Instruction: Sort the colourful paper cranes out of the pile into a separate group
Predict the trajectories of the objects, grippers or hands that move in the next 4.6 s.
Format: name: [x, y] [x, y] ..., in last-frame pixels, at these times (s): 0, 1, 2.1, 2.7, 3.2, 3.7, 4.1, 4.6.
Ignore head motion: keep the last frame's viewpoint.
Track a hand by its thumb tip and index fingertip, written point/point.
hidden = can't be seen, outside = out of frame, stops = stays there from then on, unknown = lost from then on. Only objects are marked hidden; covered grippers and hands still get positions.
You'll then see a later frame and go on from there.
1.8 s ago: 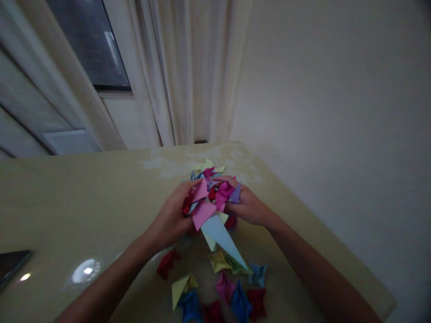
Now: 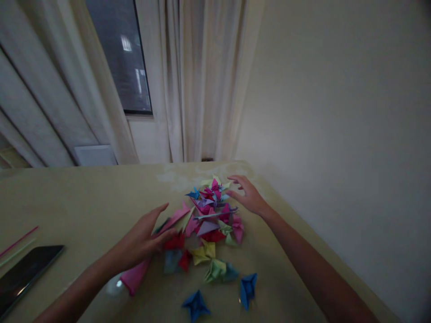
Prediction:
pile of colourful origami: [210, 220] [210, 224] [205, 228] [206, 233] [196, 244] [205, 225] [195, 217] [195, 225]
left hand: [173, 229]/[169, 205] [204, 211]/[207, 180] [194, 229]/[198, 197] [210, 273]/[218, 226] [156, 303]/[168, 239] [210, 278]/[212, 222] [190, 212]/[189, 187] [201, 223]/[201, 194]
right hand: [225, 191]/[225, 179] [212, 191]/[206, 186] [227, 219]/[221, 200] [210, 250]/[206, 221] outside/[228, 240] [212, 258]/[211, 220] [209, 200]/[212, 181] [201, 216]/[198, 196]

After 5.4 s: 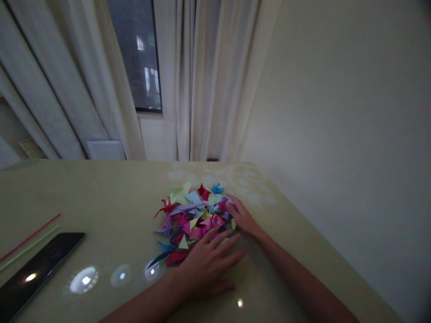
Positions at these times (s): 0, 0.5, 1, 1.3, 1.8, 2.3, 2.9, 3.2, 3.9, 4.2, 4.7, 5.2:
pile of colourful origami: [194, 220] [167, 223] [148, 216] [148, 221] [141, 220] stops
blue paper crane: [217, 189] [211, 190] [195, 203] [198, 201] [208, 188] [210, 182] [225, 191] [226, 193] [226, 198] [225, 200] [224, 198] [221, 192]
green paper fortune teller: hidden hidden [186, 219] [186, 219] [186, 219] [186, 219] [191, 218] [201, 207] [201, 208] [201, 209] [216, 207] [224, 244]
left hand: [236, 292]/[245, 252] [201, 256]/[213, 241] [184, 235]/[187, 228] [208, 223]/[212, 219] [200, 182]/[202, 190] [210, 187]/[206, 184] [191, 221]/[194, 218] [200, 204]/[202, 205] [196, 203]/[201, 204] [197, 203]/[202, 205] [214, 207]/[213, 213] [175, 212]/[186, 215]
right hand: [227, 204]/[224, 195] [204, 180]/[205, 175] [209, 191]/[208, 190] [202, 205]/[199, 204] [213, 187]/[210, 187] [208, 186]/[210, 180] [227, 190]/[225, 186] [227, 188]/[224, 183] [225, 198]/[227, 197] [223, 198]/[226, 194] [211, 217]/[212, 212] [225, 240]/[223, 241]

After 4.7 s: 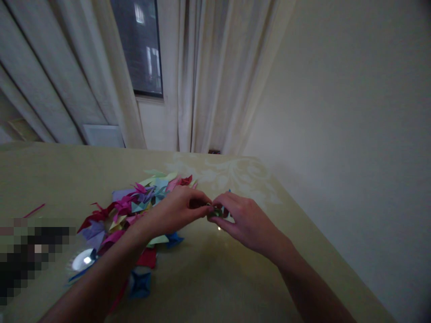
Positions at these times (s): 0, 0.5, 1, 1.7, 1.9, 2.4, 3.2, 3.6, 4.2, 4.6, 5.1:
green paper fortune teller: [217, 211] [224, 248] [221, 239] stops
purple paper crane: hidden hidden [181, 206] [213, 207] [213, 206] [213, 210] [211, 204] stops
blue paper fortune teller: [174, 240] [174, 240] [174, 240] [174, 240] [180, 237] [195, 231] [206, 224] [232, 226] [240, 239] [241, 244] [241, 244]
red paper fortune teller: hidden hidden hidden hidden hidden hidden hidden [164, 223] [169, 220] [173, 218] [184, 212]
light blue paper plane: hidden hidden hidden hidden hidden hidden hidden hidden [175, 215] [181, 229] [181, 229]
left hand: [215, 210]/[213, 215] [171, 209]/[183, 212] [177, 206]/[182, 207] [184, 231]/[188, 226] [177, 236]/[182, 238] [193, 224]/[201, 229] [204, 216]/[202, 225] [179, 200]/[182, 200] [170, 221]/[166, 216] [165, 222]/[173, 215] [180, 215]/[179, 212]
right hand: [210, 221]/[212, 215] [224, 242]/[222, 243] [222, 232]/[220, 231] [217, 207]/[216, 208] [218, 208]/[216, 208] [218, 214]/[215, 210] [205, 224]/[206, 215] [233, 222]/[230, 222] [242, 233]/[235, 230] [229, 230]/[227, 221] [213, 233]/[212, 221]

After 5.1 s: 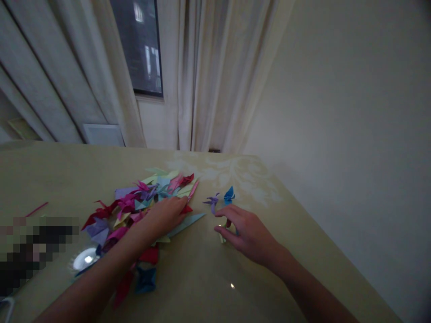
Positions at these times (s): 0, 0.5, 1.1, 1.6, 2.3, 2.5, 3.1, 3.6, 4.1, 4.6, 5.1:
red paper fortune teller: [187, 209] [217, 223] [212, 230] stops
light blue paper plane: [184, 224] [184, 224] [189, 227] [230, 238] [213, 311] [232, 318] stops
light blue paper crane: hidden hidden hidden hidden hidden [179, 206] [235, 211] [248, 209] stops
light blue paper crane: hidden hidden hidden hidden hidden hidden hidden [184, 190] [252, 195] [259, 209] [259, 209]
green and pink paper planes: hidden hidden hidden hidden hidden hidden [192, 194] [192, 194] [188, 192] [184, 190] [224, 197]
left hand: [183, 212]/[181, 209] [205, 212]/[203, 217] [193, 223]/[190, 221] [216, 215]/[208, 223] [175, 204]/[180, 200] [184, 203]/[184, 205] [188, 203]/[195, 191] [184, 187]/[183, 189] [197, 199]/[203, 193] [171, 198]/[179, 192] [210, 211]/[217, 200]
right hand: [217, 229]/[215, 218] [219, 225]/[216, 223] [213, 235]/[214, 226] [219, 231]/[226, 240] [209, 320]/[216, 286] [205, 281]/[209, 253] [241, 210]/[239, 211] [250, 199]/[248, 199] [256, 197]/[254, 198] [266, 206]/[259, 200] [231, 222]/[224, 203]

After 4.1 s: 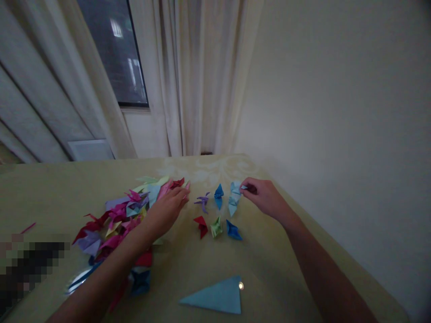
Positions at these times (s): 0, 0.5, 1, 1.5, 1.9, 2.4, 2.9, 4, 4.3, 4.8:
light blue paper crane: [236, 188] [244, 201] stops
green and pink paper planes: [177, 194] [175, 194] [208, 193] [217, 229] [216, 229] [222, 246] [217, 232] [212, 295] [234, 287] [234, 287]
pink paper plane: hidden hidden hidden hidden hidden hidden hidden [155, 216] [175, 208] [208, 216]
left hand: [187, 200]/[193, 193] [163, 203]/[170, 197] [197, 208]/[203, 197] [212, 216]/[207, 211] [204, 201]/[204, 198] [213, 222]/[214, 187] [206, 212]/[210, 200] [156, 216]/[156, 215] [180, 209]/[179, 200] [202, 221]/[197, 221]
right hand: [241, 191]/[240, 192] [254, 198]/[248, 194] [213, 214]/[209, 199] [213, 214]/[208, 213] [211, 214]/[209, 219] [213, 218]/[217, 240] [209, 213]/[213, 226] [208, 301]/[208, 286] [196, 237]/[197, 213] [212, 214]/[210, 214]

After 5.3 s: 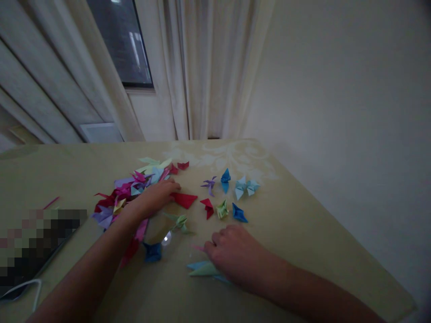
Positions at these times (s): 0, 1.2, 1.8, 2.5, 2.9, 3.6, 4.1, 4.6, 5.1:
pink paper plane: [202, 249] [233, 289] [233, 289] [233, 289] [233, 289] [233, 289] hidden hidden hidden
red paper plane: [184, 199] [213, 265] [216, 269] stops
light green paper crane: [181, 223] [182, 218] [214, 223] [231, 192] [230, 192] [231, 191] stops
light blue and pink paper planes: hidden hidden [154, 180] [162, 180] [161, 175] [175, 166] [178, 166] [222, 201] [213, 177]
light pink paper plane: hidden hidden [161, 176] [163, 175] [164, 170] [175, 155] [178, 153] [227, 185] [243, 156]
left hand: [171, 197]/[179, 194] [186, 226]/[189, 219] [216, 218]/[215, 220] [159, 189]/[154, 185] [153, 185]/[155, 184] [170, 171]/[168, 169] [175, 173]/[170, 171] [215, 211]/[216, 201] [216, 189]/[217, 190]
right hand: [214, 256]/[213, 255] [221, 267]/[225, 263] [210, 222]/[216, 220] [230, 193]/[226, 190] [229, 192]/[226, 193] [228, 194]/[224, 193] [227, 193]/[224, 189] [240, 177]/[237, 182] [256, 195]/[250, 177]

